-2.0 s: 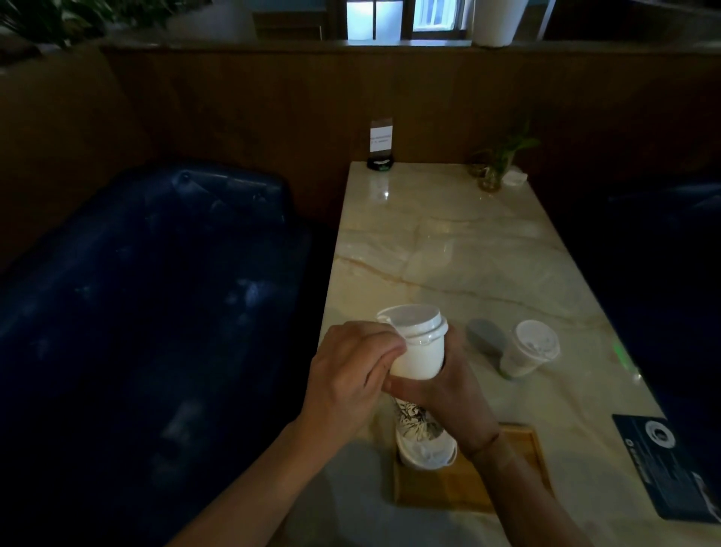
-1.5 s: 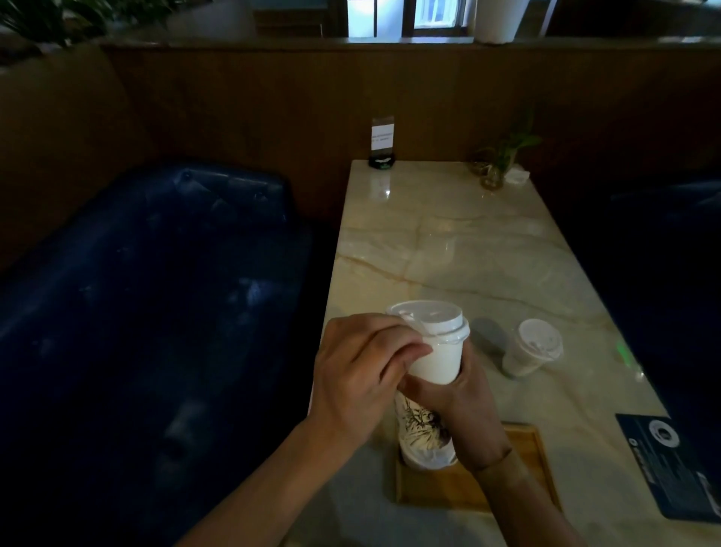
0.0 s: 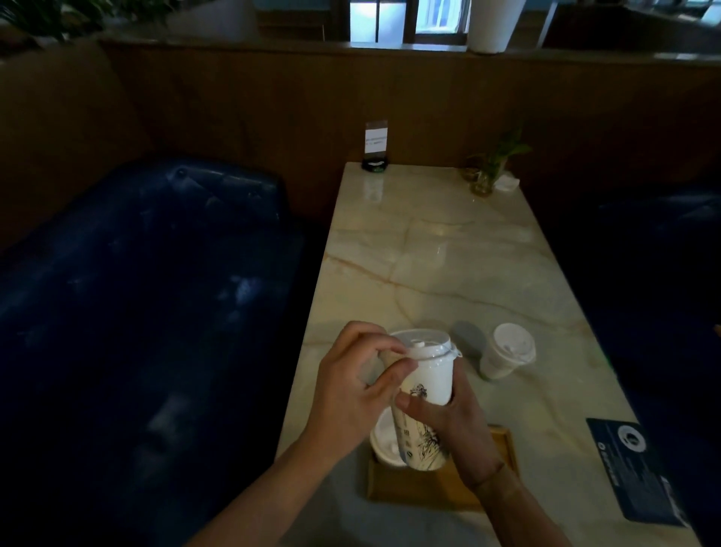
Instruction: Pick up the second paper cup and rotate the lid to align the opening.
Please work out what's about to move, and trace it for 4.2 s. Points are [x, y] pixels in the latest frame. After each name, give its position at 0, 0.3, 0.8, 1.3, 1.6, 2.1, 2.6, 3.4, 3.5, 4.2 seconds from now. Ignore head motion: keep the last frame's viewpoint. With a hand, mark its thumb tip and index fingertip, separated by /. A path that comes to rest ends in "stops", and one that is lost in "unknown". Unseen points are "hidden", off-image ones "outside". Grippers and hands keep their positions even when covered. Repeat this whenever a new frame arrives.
white printed paper cup with lid: [422, 395] [493, 402] [565, 436] [568, 462] [563, 467] [511, 458] [470, 435] [466, 444] stops
left hand: [415, 361]/[406, 347] [480, 374]/[476, 355] [555, 396]/[555, 387] [544, 418]/[550, 410] [539, 423]/[543, 416] [508, 458]/[496, 410] [464, 462]/[463, 405] [448, 463]/[452, 417] stops
right hand: [398, 403]/[419, 356] [463, 420]/[477, 359] [529, 447]/[533, 381] [542, 474]/[533, 409] [535, 478]/[529, 413] [492, 478]/[496, 418] [460, 471]/[466, 412] [450, 471]/[458, 415] [454, 472]/[462, 415] [454, 476]/[460, 421]

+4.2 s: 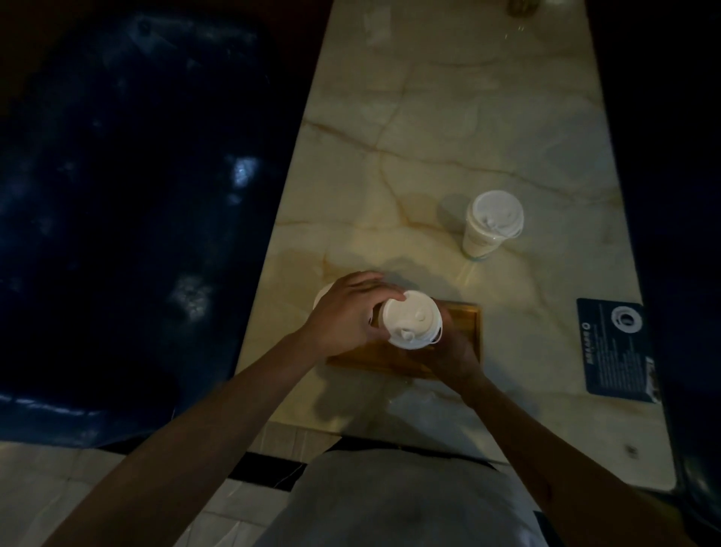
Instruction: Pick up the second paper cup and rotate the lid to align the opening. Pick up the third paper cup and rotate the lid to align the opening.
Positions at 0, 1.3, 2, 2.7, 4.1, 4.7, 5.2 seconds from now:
white printed paper cup with lid: [492, 223] [497, 223] [506, 212] [533, 233] [539, 312] [567, 304] [529, 289]
left hand: [390, 336]/[399, 296] [478, 236]/[490, 210] [495, 221]/[503, 204] [532, 187]/[537, 164] [521, 264]/[521, 246] [531, 247]/[527, 233] [513, 241]/[507, 233]
right hand: [394, 349]/[410, 299] [480, 264]/[512, 227] [484, 241]/[506, 211] [493, 240]/[541, 194] [496, 296]/[528, 251] [532, 290]/[546, 244] [488, 279]/[533, 233]

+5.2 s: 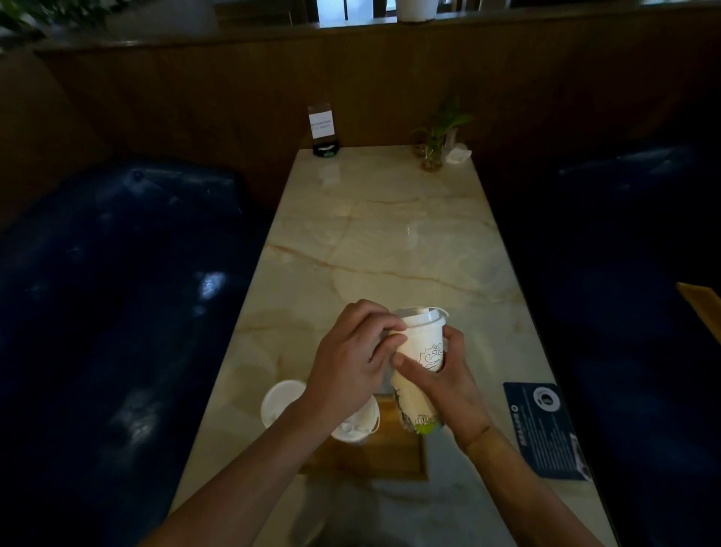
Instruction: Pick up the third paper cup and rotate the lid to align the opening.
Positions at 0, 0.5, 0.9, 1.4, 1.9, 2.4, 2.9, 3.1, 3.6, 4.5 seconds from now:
white printed paper cup with lid: [419, 368] [433, 361] [425, 371] [428, 359] [429, 363] [427, 343] [429, 357] [425, 362] [425, 351] [429, 349]
left hand: [400, 331]/[398, 325] [411, 322]/[405, 313] [400, 328]/[396, 320] [407, 324]/[404, 314] [403, 316]/[400, 308] [409, 304]/[407, 295] [408, 312]/[403, 302] [402, 316]/[398, 306] [414, 311]/[409, 303] [409, 304]/[408, 296]
right hand: [390, 362]/[426, 325] [407, 355]/[430, 321] [408, 361]/[421, 336] [393, 353]/[432, 320] [400, 353]/[424, 323] [391, 336]/[427, 302] [399, 347]/[420, 318] [400, 356]/[411, 326] [392, 347]/[430, 314] [401, 344]/[440, 305]

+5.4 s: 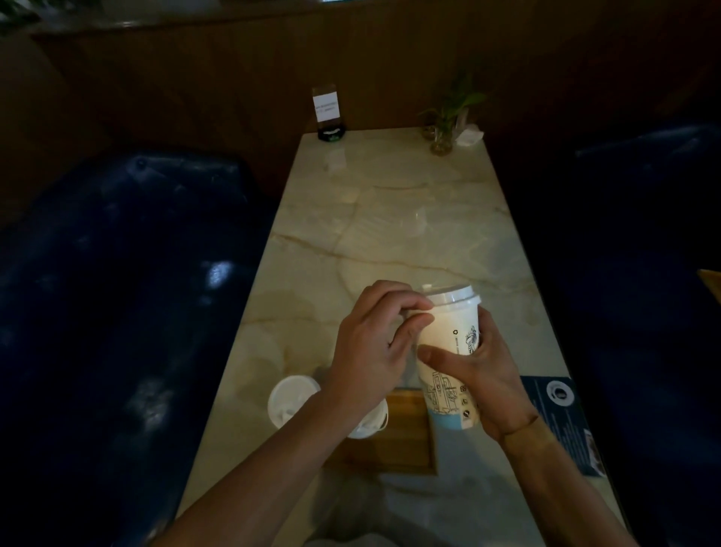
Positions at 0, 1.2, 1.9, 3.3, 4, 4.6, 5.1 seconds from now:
white printed paper cup with lid: [449, 356] [447, 369] [435, 346] [437, 354] [428, 350] [431, 355] [432, 348]
left hand: [423, 313]/[421, 303] [421, 327]/[414, 318] [416, 315]/[408, 306] [425, 308]/[418, 298] [420, 303]/[410, 294] [413, 316]/[399, 305] [423, 303]/[409, 292]
right hand: [417, 357]/[445, 313] [421, 374]/[432, 324] [399, 346]/[437, 298] [408, 350]/[419, 307] [391, 352]/[425, 309] [406, 362]/[427, 305] [399, 350]/[427, 303]

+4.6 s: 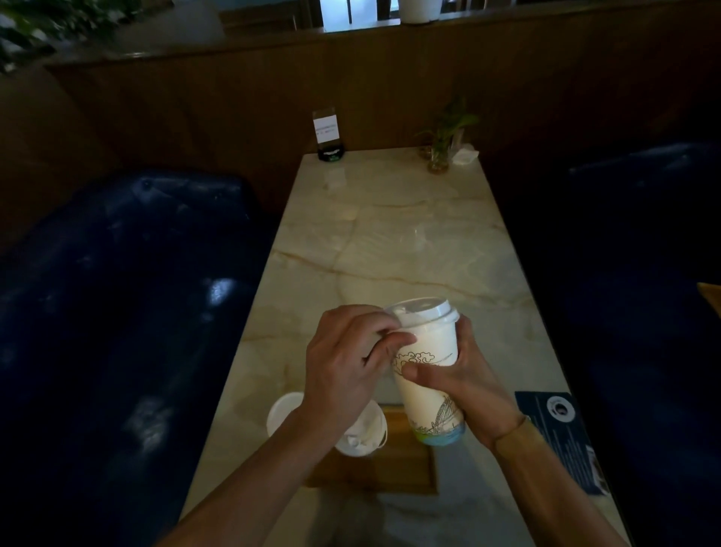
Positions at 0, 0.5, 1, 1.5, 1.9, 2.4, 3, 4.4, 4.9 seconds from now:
white printed paper cup with lid: [427, 370] [427, 364] [424, 372] [433, 368] [432, 379] [429, 393] [432, 402] [427, 420] [421, 427]
left hand: [408, 331]/[394, 321] [417, 319]/[404, 309] [405, 344]/[392, 321] [415, 327]/[414, 315] [416, 326]/[417, 318] [408, 332]/[415, 326] [413, 343]/[416, 340] [414, 437]/[422, 393] [403, 440]/[417, 402]
right hand: [402, 377]/[423, 321] [395, 366]/[423, 319] [389, 376]/[418, 327] [404, 372]/[424, 321] [401, 373]/[421, 329] [400, 375]/[412, 347] [404, 389]/[416, 360] [412, 451]/[428, 404] [406, 463]/[422, 410]

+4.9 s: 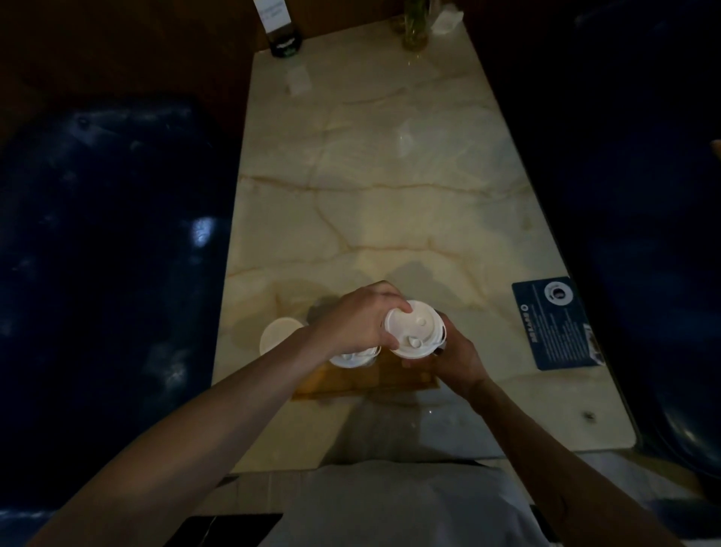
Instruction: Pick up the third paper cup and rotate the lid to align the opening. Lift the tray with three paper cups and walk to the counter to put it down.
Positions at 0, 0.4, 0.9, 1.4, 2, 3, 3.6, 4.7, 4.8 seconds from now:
white printed paper cup with lid: [356, 354] [356, 354] [356, 354] [356, 354] hidden [336, 347] [340, 342] [283, 342] [273, 346]
white printed paper cup with lid: [415, 332] [411, 333] [411, 335] [414, 337] [412, 337] [423, 332] [426, 332] [396, 317] [390, 317]
white printed paper cup with lid: [282, 337] [282, 337] [282, 337] [282, 337] [282, 337] [283, 348] [286, 345] [234, 339] [225, 343]
wooden tray: [364, 370] [364, 370] [364, 370] [364, 370] [364, 370] [351, 366] [355, 365] [315, 363] [309, 367]
left hand: [396, 346]/[408, 308] [394, 348]/[405, 309] [392, 348]/[404, 313] [394, 350]/[405, 314] [392, 352]/[399, 313] [285, 396]/[286, 393] [291, 382]/[292, 377] [248, 375]/[254, 355] [241, 380]/[248, 358]
right hand: [403, 366]/[415, 315] [400, 361]/[413, 314] [394, 365]/[409, 316] [397, 355]/[404, 313] [412, 370]/[424, 321] [426, 379]/[439, 371] [438, 367]/[437, 370] [403, 361]/[403, 343] [399, 362]/[398, 343]

